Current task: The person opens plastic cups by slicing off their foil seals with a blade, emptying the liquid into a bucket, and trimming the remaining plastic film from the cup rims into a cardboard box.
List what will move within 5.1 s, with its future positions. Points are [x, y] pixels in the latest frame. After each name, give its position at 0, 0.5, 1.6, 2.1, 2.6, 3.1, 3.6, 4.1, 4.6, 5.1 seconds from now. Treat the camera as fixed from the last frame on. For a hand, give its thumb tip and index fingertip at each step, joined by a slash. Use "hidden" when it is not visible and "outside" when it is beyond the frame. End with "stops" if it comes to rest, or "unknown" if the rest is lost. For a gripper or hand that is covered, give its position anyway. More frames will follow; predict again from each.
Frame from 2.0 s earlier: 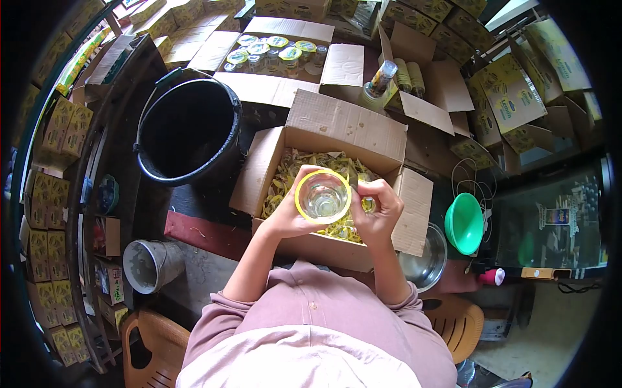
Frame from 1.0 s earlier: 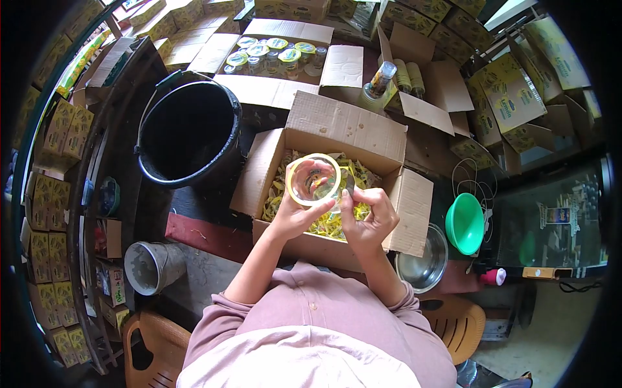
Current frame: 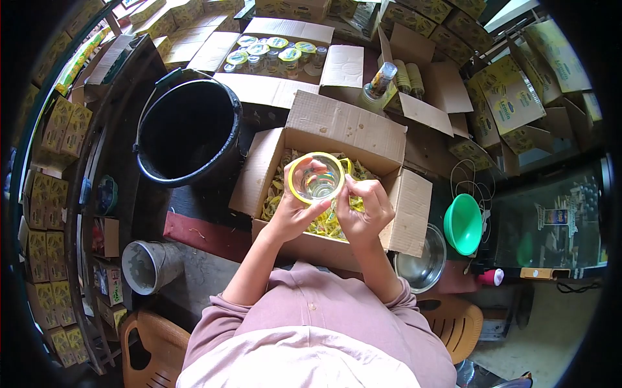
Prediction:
clear plastic cup with yellow rim: [318, 181] [321, 183] [322, 190] [325, 192] [325, 197] [318, 193] [320, 194] [322, 197] [321, 183] [322, 185]
left hand: [330, 202]/[310, 157] [330, 205]/[315, 158] [333, 216]/[324, 165] [334, 220]/[328, 169] [333, 224]/[329, 172] [325, 208]/[318, 165] [332, 211]/[320, 170] [328, 212]/[322, 170] [326, 197]/[319, 160] [332, 202]/[323, 166]
right hand: [347, 183]/[349, 181] [350, 189]/[356, 188] [352, 193]/[357, 191] [354, 193]/[358, 190] [351, 190]/[357, 187] [348, 197]/[354, 197] [345, 191]/[349, 187] [347, 183]/[351, 178] [343, 188]/[348, 182] [347, 181]/[351, 177]

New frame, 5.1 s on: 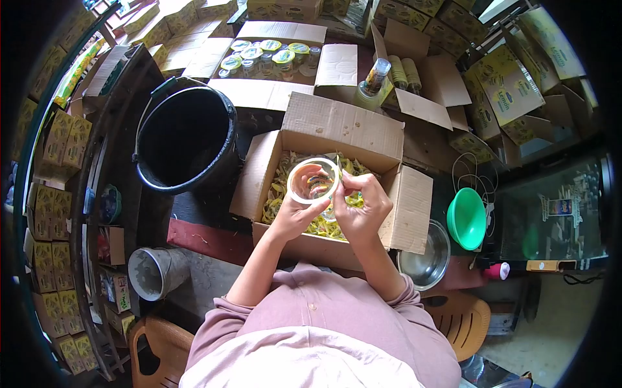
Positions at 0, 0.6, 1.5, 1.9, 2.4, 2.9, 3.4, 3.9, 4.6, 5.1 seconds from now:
clear plastic cup with yellow rim: [317, 186] [316, 187] [319, 190] [319, 191] [323, 199] [317, 189] [320, 192] [295, 188] [297, 191] [173, 143]
small metal blade: [339, 168] [342, 180] [342, 182] [341, 171] [349, 173] [337, 176] [338, 165] [366, 186] [385, 233] [370, 233]
left hand: [328, 203]/[317, 167] [328, 203]/[316, 163] [327, 204]/[319, 167] [328, 207]/[320, 169] [316, 197]/[322, 170] [322, 195]/[316, 165] [326, 201]/[318, 168] [297, 190]/[288, 162] [278, 175]/[284, 162] [166, 146]/[171, 134]
right hand: [340, 182]/[344, 177] [343, 190]/[348, 189] [343, 190]/[347, 187] [341, 182]/[345, 178] [349, 186]/[353, 182] [338, 184]/[343, 179] [342, 175]/[345, 169] [375, 194]/[377, 169] [384, 232]/[395, 218] [371, 228]/[383, 211]

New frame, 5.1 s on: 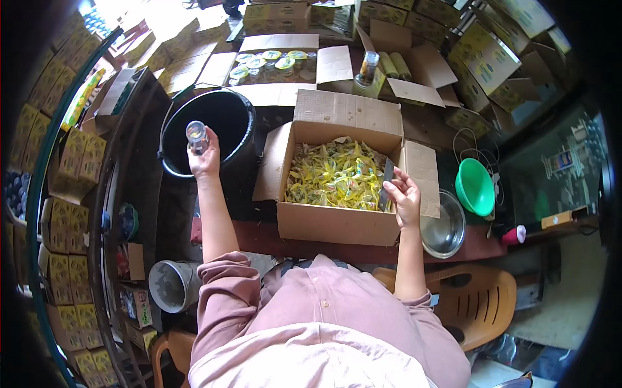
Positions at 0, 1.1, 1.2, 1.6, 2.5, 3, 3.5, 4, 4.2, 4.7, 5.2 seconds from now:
clear plastic cup with yellow rim: [197, 138] [197, 141] [197, 140] [197, 142] [197, 144] [197, 145] [227, 121] [242, 119] [267, 96] [379, 48] [371, 68]
small metal blade: [386, 184] [440, 227] [441, 227] [457, 226] [448, 164] [405, 142] stops
left hand: [191, 141]/[195, 129] [188, 147]/[193, 133] [188, 147]/[193, 133] [185, 149]/[192, 134] [186, 150]/[191, 137] [186, 149]/[192, 138] [208, 126]/[222, 113] [221, 151]/[248, 140] [205, 143]/[208, 131] [224, 127]/[212, 124] [223, 127]/[214, 126]
right hand: [386, 185]/[393, 170] [446, 225]/[450, 219] [448, 225]/[452, 218] [462, 226]/[467, 220] [446, 165]/[454, 158] [407, 142]/[411, 133] [302, 119]/[308, 90] [251, 122]/[254, 100] [283, 98]/[291, 86] [376, 45]/[386, 43] [359, 78]/[369, 71]

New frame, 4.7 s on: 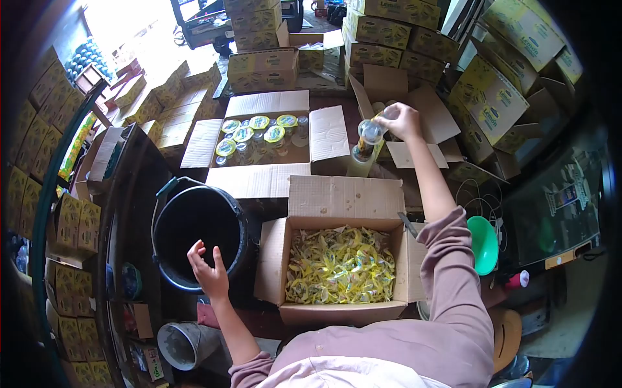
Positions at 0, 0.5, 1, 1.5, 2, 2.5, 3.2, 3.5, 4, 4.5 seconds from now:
clear plastic cup with yellow rim: [379, 123] [369, 140] hidden hidden hidden hidden hidden hidden hidden hidden
stack of nested plastic cups: [364, 152] [364, 153] [375, 150] [361, 219] [262, 316] [236, 321] [286, 322] [297, 320] [317, 310] [325, 302]
left hand: [215, 248]/[202, 242] [214, 245]/[204, 241] [213, 245]/[205, 243] [245, 271]/[248, 258] [220, 345]/[222, 333] [201, 341]/[201, 333] [238, 338]/[230, 334] [247, 340]/[247, 337] [271, 326]/[259, 325] [279, 320]/[282, 316]
right hand: [376, 121]/[387, 114] [356, 153]/[368, 142] [368, 148]/[379, 144] [386, 200]/[374, 192] [293, 276]/[282, 264] [269, 286]/[260, 272] [321, 287]/[311, 268] [331, 285]/[320, 264] [351, 278]/[335, 261] [358, 270]/[342, 255]

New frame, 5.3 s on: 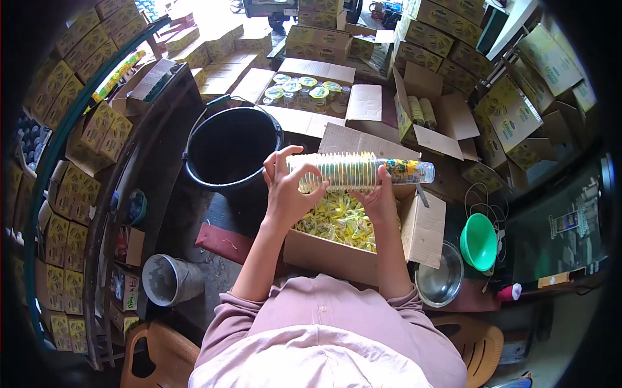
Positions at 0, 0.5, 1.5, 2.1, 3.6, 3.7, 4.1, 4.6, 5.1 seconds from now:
stack of nested plastic cups: [359, 172] [360, 174] [359, 176] [358, 175] [407, 160] [428, 141] [433, 109] [414, 106] [410, 107]
left hand: [319, 186]/[316, 177] [324, 189]/[329, 181] [339, 191]/[345, 181] [352, 187]/[345, 180] [289, 147]/[274, 130] [262, 146]/[250, 135] [262, 149]/[251, 143] [273, 139]/[263, 136] [269, 143]/[262, 139]
right hand: [382, 167]/[369, 162] [381, 169]/[368, 165] [378, 173]/[367, 169] [377, 171]/[366, 167] [433, 160]/[415, 160] [451, 145]/[436, 149] [440, 105]/[435, 116] [418, 114]/[429, 114] [412, 123]/[410, 115]

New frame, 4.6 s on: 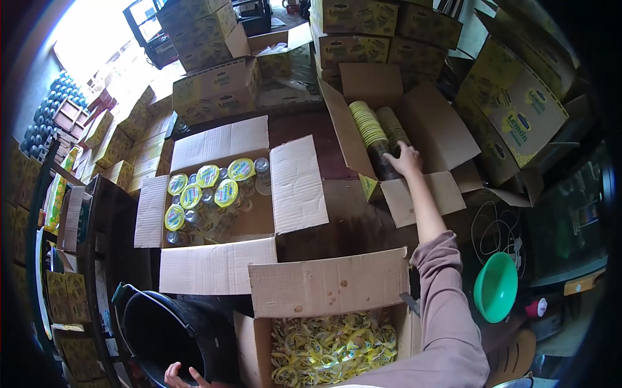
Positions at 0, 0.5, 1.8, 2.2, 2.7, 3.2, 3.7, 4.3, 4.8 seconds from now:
small metal blade: [411, 304] [411, 304] [411, 304] [411, 304] [416, 300] [412, 273] [375, 335] [355, 363] [364, 362]
sealed lemon drink cup: [227, 196] [227, 196] [216, 223] outside [155, 374] [159, 365] [163, 372] outside outside
left hand: [189, 367]/[179, 364] [189, 365]/[179, 363] [190, 381]/[169, 374] outside [155, 377]/[147, 364] [163, 366]/[152, 357] [172, 374]/[146, 365] outside/[145, 377] outside
right hand: [383, 153]/[399, 142] [377, 160]/[371, 146] [218, 239]/[207, 220] outside [426, 330]/[427, 325] [415, 299]/[419, 291] [359, 373]/[366, 369] outside outside

